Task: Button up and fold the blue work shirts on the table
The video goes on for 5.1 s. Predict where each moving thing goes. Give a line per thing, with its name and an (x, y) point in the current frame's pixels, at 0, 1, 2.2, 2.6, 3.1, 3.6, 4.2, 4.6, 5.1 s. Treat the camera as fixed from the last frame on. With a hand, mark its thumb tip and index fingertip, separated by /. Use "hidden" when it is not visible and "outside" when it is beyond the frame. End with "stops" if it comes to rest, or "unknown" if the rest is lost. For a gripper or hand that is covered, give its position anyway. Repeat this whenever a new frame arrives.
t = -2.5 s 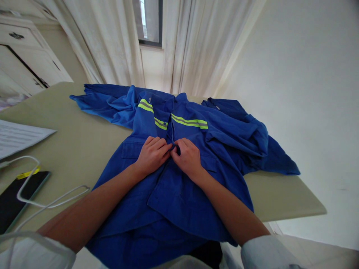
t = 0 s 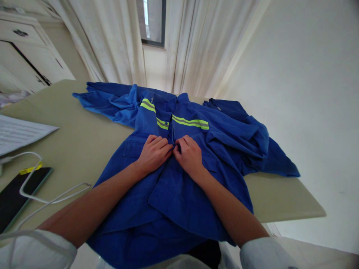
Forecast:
left hand: (171, 148)/(171, 150) (167, 146)/(173, 146) (158, 126)/(163, 122) (173, 152)/(174, 143) (172, 155)/(172, 152) (173, 153)/(172, 149) (171, 155)/(170, 159) (174, 158)/(171, 156) (169, 154)/(170, 157)
right hand: (178, 146)/(175, 146) (176, 147)/(175, 147) (169, 165)/(179, 160) (180, 148)/(185, 142) (173, 154)/(174, 154) (177, 149)/(178, 153) (176, 156)/(173, 154) stops

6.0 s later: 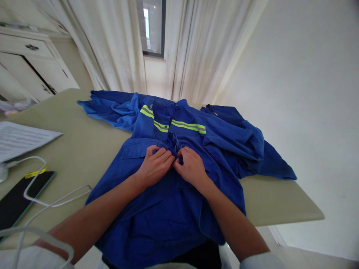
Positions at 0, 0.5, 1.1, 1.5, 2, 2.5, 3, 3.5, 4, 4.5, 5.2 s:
left hand: (171, 159)/(171, 162) (171, 160)/(170, 165) (170, 162)/(177, 162) (169, 162)/(178, 162) (171, 160)/(176, 156) (172, 160)/(172, 158) (173, 160)/(172, 155) (172, 159)/(170, 160) stops
right hand: (178, 159)/(177, 159) (179, 161)/(178, 160) (180, 160)/(183, 163) (180, 162)/(182, 163) (177, 158)/(182, 160) (172, 161)/(175, 160) (175, 156)/(175, 158) (176, 159)/(173, 159) (178, 158)/(175, 158) (173, 159)/(176, 161) (174, 157)/(174, 158)

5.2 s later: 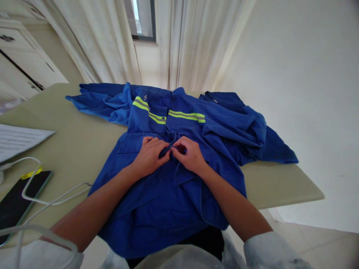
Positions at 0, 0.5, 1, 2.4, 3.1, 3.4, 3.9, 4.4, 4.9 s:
blue work shirt with reflective stripes: (171, 149) (170, 150) (174, 162) (172, 143) (166, 137) (169, 145) (170, 146) (171, 144) (170, 143)
left hand: (169, 151)/(169, 150) (170, 151)/(170, 150) (155, 186)/(159, 188) (151, 142)/(153, 134) (152, 143)/(156, 132) (153, 142)/(156, 131) (155, 134)/(161, 126) (163, 107)/(163, 103) (164, 93)/(161, 92)
right hand: (172, 149)/(173, 150) (173, 149)/(176, 150) (197, 150)/(192, 153) (95, 118)/(97, 95) (82, 97)/(86, 92) (169, 103)/(176, 95) (186, 111)/(188, 108) (200, 102)/(196, 102) (186, 96)/(192, 94)

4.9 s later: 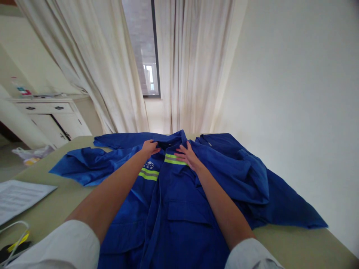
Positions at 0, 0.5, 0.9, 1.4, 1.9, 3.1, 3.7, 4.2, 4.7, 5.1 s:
blue work shirt with reflective stripes: (165, 194) (164, 195) (163, 198) (164, 198) (163, 198) (165, 198) (169, 202) (174, 200) (167, 211) (168, 225)
left hand: (161, 141)/(158, 140) (159, 142)/(158, 139) (151, 160)/(150, 160) (152, 153)/(154, 152) (154, 161)/(160, 157) (166, 158)/(167, 152) (184, 179)/(181, 165) (188, 176)/(184, 163) (166, 201)/(162, 193) outside/(157, 230)
right hand: (179, 145)/(186, 141) (166, 162)/(168, 157) (174, 165)/(173, 143) (184, 160)/(179, 154) (182, 161)/(177, 155) (171, 166)/(168, 160) (248, 166)/(260, 160) (315, 154)/(309, 150) (279, 186)/(269, 179) outside/(164, 263)

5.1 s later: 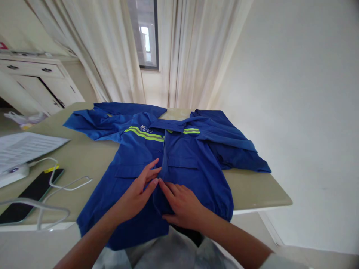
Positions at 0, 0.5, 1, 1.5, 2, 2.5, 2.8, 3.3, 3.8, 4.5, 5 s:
blue work shirt with reflective stripes: (164, 161) (160, 170) (157, 174) (161, 171) (159, 169) (161, 166) stops
left hand: (155, 179)/(156, 162) (159, 235)/(161, 202) (155, 241)/(155, 225) (157, 194)/(157, 189) (161, 191)/(160, 185) (160, 191)/(161, 189) (160, 192)/(163, 187) (160, 188)/(162, 186) (159, 188)/(161, 188) (160, 187)/(160, 186) (160, 186)/(163, 180)
right hand: (164, 216)/(161, 179) (194, 216)/(187, 216) (154, 195)/(157, 179) (174, 192)/(171, 177) (163, 189)/(165, 180) (169, 196)/(171, 191) (168, 183)/(170, 182) (165, 189)/(166, 187) (167, 188)/(162, 187) (167, 188)/(163, 188) (163, 189)/(159, 186)

